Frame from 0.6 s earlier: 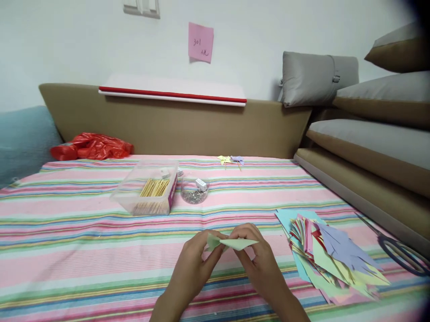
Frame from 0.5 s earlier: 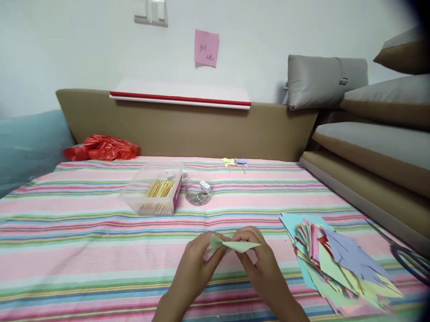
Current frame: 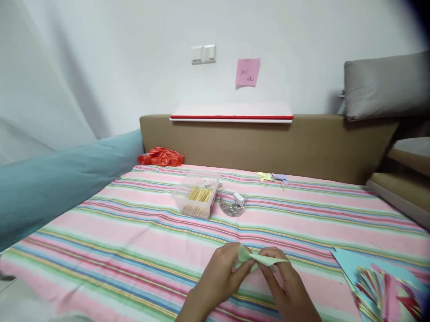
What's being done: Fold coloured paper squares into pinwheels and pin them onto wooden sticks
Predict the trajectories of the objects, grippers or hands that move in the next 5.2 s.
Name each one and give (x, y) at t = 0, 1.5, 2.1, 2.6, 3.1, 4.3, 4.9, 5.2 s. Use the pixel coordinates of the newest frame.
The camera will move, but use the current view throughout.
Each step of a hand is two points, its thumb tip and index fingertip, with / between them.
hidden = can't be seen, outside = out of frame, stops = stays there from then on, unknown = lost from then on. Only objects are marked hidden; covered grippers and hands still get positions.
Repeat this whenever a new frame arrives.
light green paper pinwheel: (257, 259) (267, 242) (268, 241) (272, 241) (276, 240) (272, 283) (266, 273) (266, 269)
wooden stick: hidden hidden hidden (201, 171) (214, 232) (268, 262) (269, 262) (263, 266)
left hand: (254, 263)/(252, 270) (203, 179)/(201, 182) (206, 198)/(203, 194) (203, 176)/(200, 174) (217, 224)/(221, 234) (258, 266)/(263, 266) (252, 268)/(257, 278) (246, 267)/(256, 273)
right hand: (261, 264)/(256, 259) (276, 241)/(269, 237) (274, 243)/(270, 242) unknown

